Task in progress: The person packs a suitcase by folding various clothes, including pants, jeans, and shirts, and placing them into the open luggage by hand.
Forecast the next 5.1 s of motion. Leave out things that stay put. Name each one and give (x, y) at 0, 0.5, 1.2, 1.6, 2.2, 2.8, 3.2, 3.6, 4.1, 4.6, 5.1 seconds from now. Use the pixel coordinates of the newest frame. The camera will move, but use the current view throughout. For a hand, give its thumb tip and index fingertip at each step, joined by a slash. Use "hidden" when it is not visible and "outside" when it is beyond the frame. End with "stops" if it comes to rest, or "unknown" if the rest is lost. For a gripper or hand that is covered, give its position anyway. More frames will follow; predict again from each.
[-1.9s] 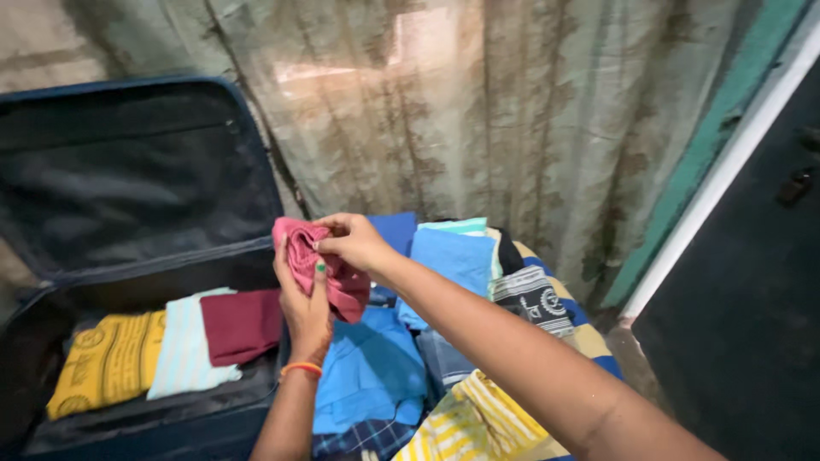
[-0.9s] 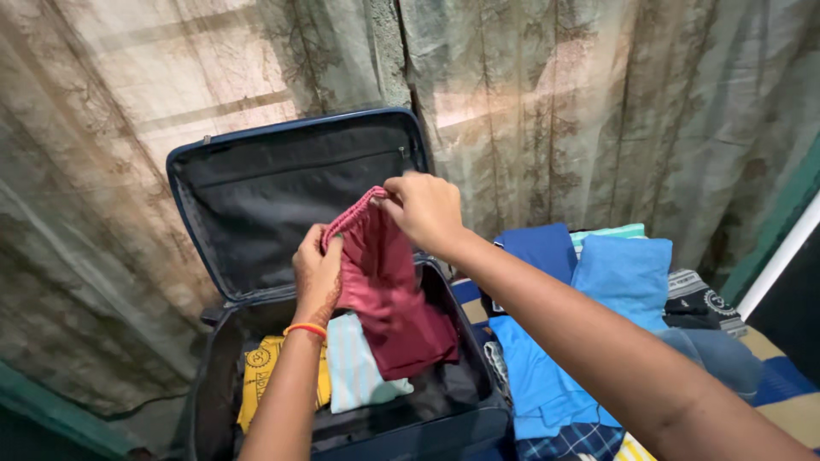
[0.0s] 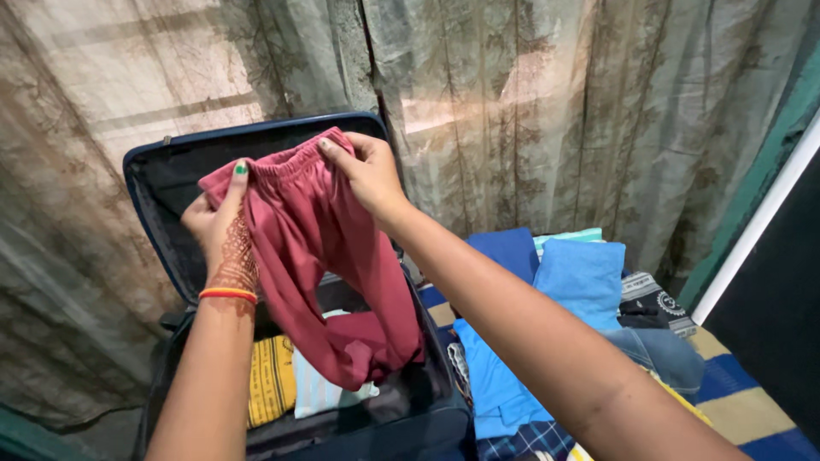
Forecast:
pink pants: (323, 250) (260, 266) (269, 281) (313, 292) (296, 307) (291, 288) (306, 285) (303, 297) (327, 293) (340, 297) (330, 312)
left hand: (236, 166)/(235, 180) (126, 140)/(160, 143) (179, 175)/(202, 207) (260, 209)/(262, 238) (214, 207)/(230, 205) (237, 201)/(254, 202) (243, 226)/(257, 222) (256, 219)/(273, 227) (282, 238)/(282, 228) (304, 252)/(298, 235) (298, 237)/(304, 240)
right hand: (325, 143)/(318, 149) (272, 141)/(249, 143) (263, 170)/(259, 173) (308, 185)/(313, 182) (257, 208)/(235, 210) (256, 208)/(256, 204) (274, 221)/(278, 218) (316, 211)/(314, 213) (313, 237)/(310, 240) (320, 241)/(324, 237) (319, 248)/(319, 250)

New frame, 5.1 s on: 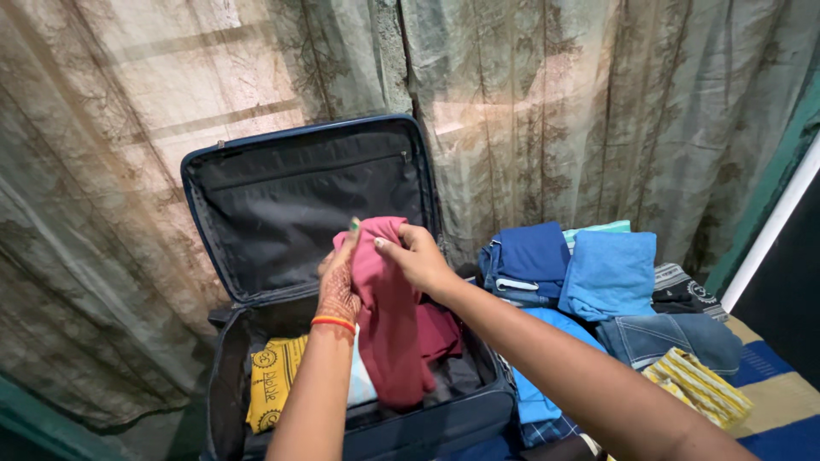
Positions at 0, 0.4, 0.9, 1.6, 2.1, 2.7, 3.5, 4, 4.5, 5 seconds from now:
pink pants: (387, 305) (378, 292) (384, 286) (367, 276) (345, 285) (352, 279) (360, 292) (317, 281) (320, 269) (361, 301)
left hand: (353, 235)/(357, 238) (314, 242)/(340, 235) (348, 256)/(352, 251) (331, 227)/(312, 246) (308, 224)/(296, 218) (355, 272)/(312, 246) (318, 275)/(309, 272) (276, 290)/(286, 292) (282, 288)/(279, 281) (313, 279)/(344, 275)
right hand: (378, 242)/(377, 245) (383, 232)/(374, 233) (377, 242)/(372, 228) (348, 208)/(367, 205) (347, 215)/(338, 208) (331, 236)/(331, 200) (354, 247)/(362, 226) (337, 254)/(328, 251) (337, 263)/(350, 233) (373, 278)/(382, 276)

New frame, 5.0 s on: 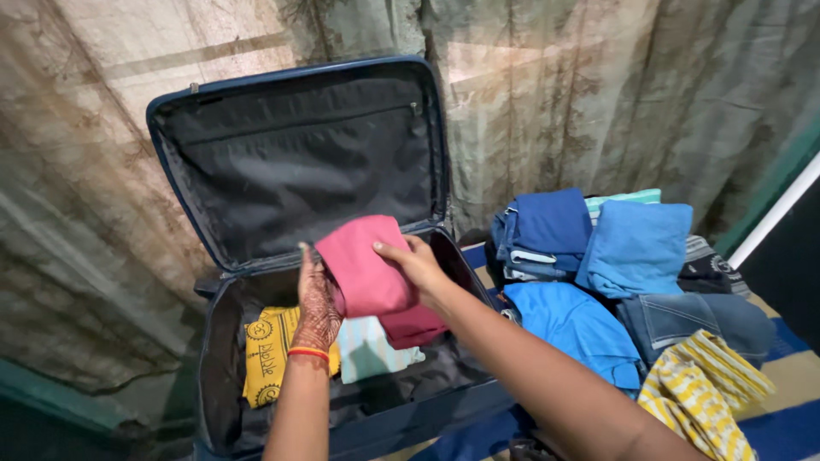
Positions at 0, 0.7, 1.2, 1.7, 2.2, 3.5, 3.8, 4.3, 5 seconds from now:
pink pants: (364, 266) (410, 297) (402, 278) (402, 280) (406, 280) (416, 288) stops
left hand: (308, 245)/(344, 239) (392, 280)/(386, 275) (411, 285)/(406, 262) (409, 290)/(403, 265) (410, 297)/(396, 273) (391, 321)/(361, 277) (434, 300)/(401, 266) (560, 271)/(528, 236) (559, 270)/(528, 235)
right hand: (378, 244)/(387, 239) (423, 269)/(437, 262) (413, 275)/(412, 258) (412, 279)/(412, 261) (412, 289)/(420, 263) (411, 325)/(411, 281) (449, 310)/(445, 274) (599, 272)/(590, 238) (585, 262)/(568, 219)

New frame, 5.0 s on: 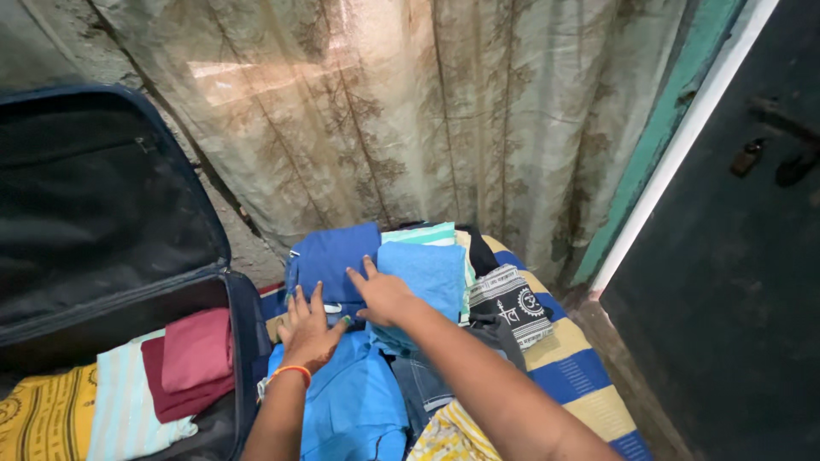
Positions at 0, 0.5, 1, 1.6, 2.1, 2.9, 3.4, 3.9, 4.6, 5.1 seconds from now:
dark blue printed T-shirt: (336, 261) (336, 261) (336, 256) (178, 238) (1, 312) (10, 436) outside (13, 439) outside outside
left hand: (343, 325)/(313, 286) (321, 336)/(315, 289) (354, 336)/(309, 286) (138, 261)/(174, 252) outside outside outside outside outside outside
right hand: (360, 319)/(348, 269) (350, 304)/(341, 279) (354, 268)/(356, 258) (175, 197)/(188, 181) (3, 290)/(37, 282) outside outside outside outside outside

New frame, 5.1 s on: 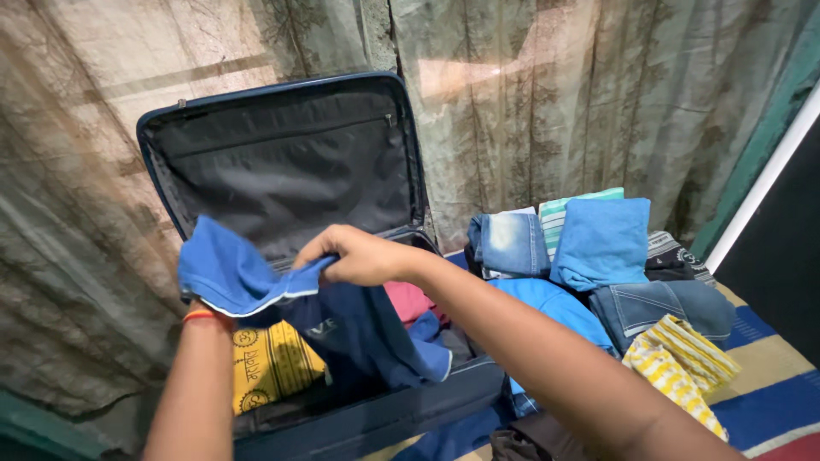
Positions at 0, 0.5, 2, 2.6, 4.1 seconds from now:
dark blue printed T-shirt: (327, 305) (345, 277) (350, 292) (328, 281) (361, 271)
left hand: (257, 245)/(260, 229) (307, 203)/(318, 185) (336, 260)/(316, 221) (283, 199)/(280, 209) (300, 288)/(291, 257)
right hand: (327, 281)/(296, 274) (318, 215)/(333, 186) (370, 217)/(355, 214) (341, 246)/(335, 211) (377, 185)/(371, 175)

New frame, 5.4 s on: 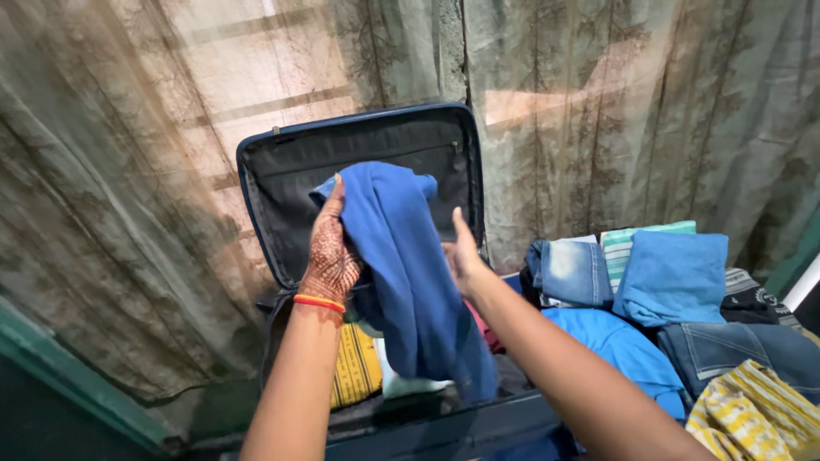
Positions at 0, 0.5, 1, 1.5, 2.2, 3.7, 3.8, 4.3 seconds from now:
dark blue printed T-shirt: (404, 269) (398, 290) (394, 279) (387, 265) (396, 281) (400, 341) (407, 346) (407, 343)
left hand: (340, 181)/(376, 179) (365, 200)/(373, 217) (331, 205)/(333, 213) (323, 190)/(318, 195) (368, 266)/(335, 210) (380, 350)/(377, 326) (389, 360)/(383, 336) (377, 338)/(365, 320)
right hand: (454, 208)/(420, 242) (450, 211)/(398, 225) (417, 199)/(418, 204) (427, 189)/(431, 187) (405, 240)/(405, 212) (420, 333)/(421, 321) (426, 345)/(428, 332) (427, 313)/(430, 303)

